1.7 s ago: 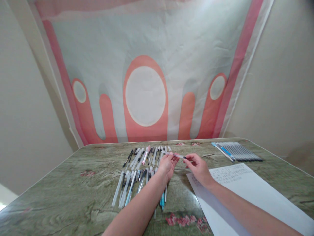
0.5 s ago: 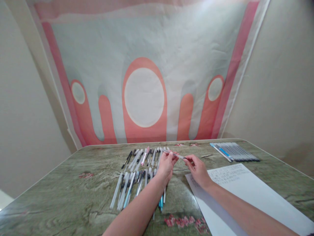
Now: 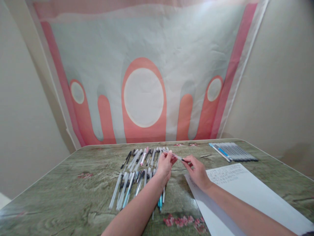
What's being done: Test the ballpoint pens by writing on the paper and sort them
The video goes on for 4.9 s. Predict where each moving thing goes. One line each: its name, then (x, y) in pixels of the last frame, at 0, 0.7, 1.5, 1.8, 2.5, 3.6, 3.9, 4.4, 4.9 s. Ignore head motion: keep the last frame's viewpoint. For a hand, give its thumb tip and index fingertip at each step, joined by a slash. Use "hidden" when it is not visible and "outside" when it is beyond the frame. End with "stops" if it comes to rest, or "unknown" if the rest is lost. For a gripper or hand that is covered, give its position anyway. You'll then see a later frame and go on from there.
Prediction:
white pen with black end: (173, 155) (174, 154) (174, 154) (174, 155) (175, 154) (174, 153) (175, 153) (183, 156) (216, 145)
white sheet of paper with writing: (243, 200) (243, 200) (243, 200) (243, 200) (243, 200) (243, 200) (243, 200) (243, 200) (236, 202)
left hand: (172, 151)/(170, 155) (173, 152)/(171, 151) (174, 153)/(172, 152) (175, 153)/(173, 153) (174, 152)/(173, 152) (174, 151)/(173, 150) (176, 152)/(174, 151) (182, 153)/(183, 155) (228, 219)/(229, 197)
right hand: (184, 163)/(182, 162) (187, 159)/(184, 164) (188, 157)/(185, 165) (188, 158)/(187, 169) (186, 159)/(186, 167) (186, 157)/(186, 165) (186, 158)/(188, 164) (184, 159)/(181, 148) (212, 143)/(209, 146)

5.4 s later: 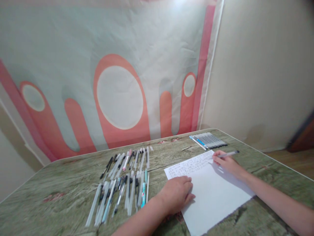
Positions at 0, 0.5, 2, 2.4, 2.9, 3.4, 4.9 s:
white pen with black end: (226, 155) (224, 155) (224, 154) (223, 155) (227, 155) (225, 162) (177, 153)
left hand: (195, 198)/(196, 189) (196, 201)/(196, 191) (195, 200)/(194, 189) (195, 200)/(194, 189) (190, 192)/(188, 184) (150, 151)/(154, 148) (152, 150)/(151, 151)
right hand: (213, 157)/(215, 159) (214, 158)/(216, 161) (215, 157)/(216, 160) (215, 158)/(216, 161) (215, 156)/(215, 158) (214, 158)/(212, 156) (170, 151)/(167, 153)

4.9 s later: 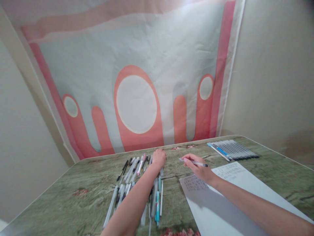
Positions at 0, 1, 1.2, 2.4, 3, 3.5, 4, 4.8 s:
white pen with black end: (194, 163) (203, 164) (199, 165) (198, 166) (198, 166) (202, 162) (199, 164) (196, 178)
translucent pen cap: (165, 155) (165, 155) (165, 155) (165, 155) (165, 155) hidden hidden (175, 165)
left hand: (166, 156)/(165, 157) (181, 170)/(179, 169) (181, 170)/(178, 168) (183, 172)/(180, 169) (184, 171)/(181, 169) (169, 161)/(171, 155) (166, 156)/(169, 155) (175, 163)/(176, 164)
right hand: (186, 160)/(183, 161) (191, 163)/(191, 164) (189, 166)/(190, 168) (189, 167)/(191, 171) (189, 167)/(191, 172) (192, 162)/(190, 164) (192, 162)/(187, 164) (191, 175)/(188, 173)

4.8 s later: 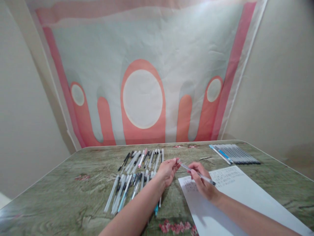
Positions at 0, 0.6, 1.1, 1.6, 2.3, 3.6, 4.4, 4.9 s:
white pen with black end: (198, 174) (197, 173) (193, 176) (194, 178) (194, 179) (187, 169) (189, 170) (185, 167)
translucent pen cap: (178, 161) (180, 162) (179, 160) (182, 161) (183, 162) (177, 155) (179, 157) (175, 154)
left hand: (177, 159)/(178, 160) (182, 162)/(181, 160) (180, 159)/(178, 155) (181, 158)/(179, 154) (182, 159)/(180, 155) (185, 160)/(176, 149) (187, 162)/(176, 152) (182, 158)/(173, 149)
right hand: (193, 171)/(190, 169) (191, 171)/(188, 169) (190, 175)/(183, 167) (190, 177)/(182, 168) (191, 178)/(183, 169) (191, 178)/(185, 165) (192, 178)/(187, 168) (188, 174)/(183, 164)

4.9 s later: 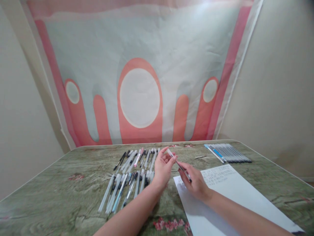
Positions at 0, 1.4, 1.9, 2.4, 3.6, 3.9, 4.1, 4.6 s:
white pen with black end: (180, 166) (211, 151) (211, 153) stops
translucent white pen barrel: (158, 156) (158, 156) (158, 156) (158, 156) (170, 166) (173, 161) (173, 160) (176, 155)
left hand: (176, 157)/(168, 148) (215, 234)/(207, 197) (215, 234)/(205, 199) (172, 184)/(174, 169) (157, 161)/(158, 159) unknown
right hand: (183, 173)/(178, 163) (214, 156)/(217, 157) (215, 157)/(218, 157) (195, 155)/(195, 156) (170, 161)/(170, 159) (172, 156)/(172, 156) (171, 156)/(173, 155) (176, 151)/(176, 151)

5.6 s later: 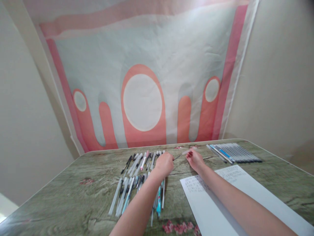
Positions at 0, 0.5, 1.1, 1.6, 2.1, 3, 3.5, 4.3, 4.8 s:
translucent white pen barrel: (188, 151) (187, 152) (185, 152) (183, 152) (183, 152) (180, 153) (179, 153) stops
small black pen end plug: hidden hidden hidden (161, 152) (164, 153) (172, 155) (172, 156) (170, 153) (170, 153)
left hand: (172, 161)/(174, 162) (172, 161)/(174, 162) (172, 148)/(173, 149) (161, 153)/(163, 152) unknown
right hand: (190, 149)/(192, 151) (187, 149)/(189, 152) (184, 151)/(185, 151) (185, 150)/(185, 151) (184, 150)/(185, 151) (183, 151)/(183, 152) (182, 151)/(183, 152) (182, 150)/(181, 150) (182, 150)/(182, 152)

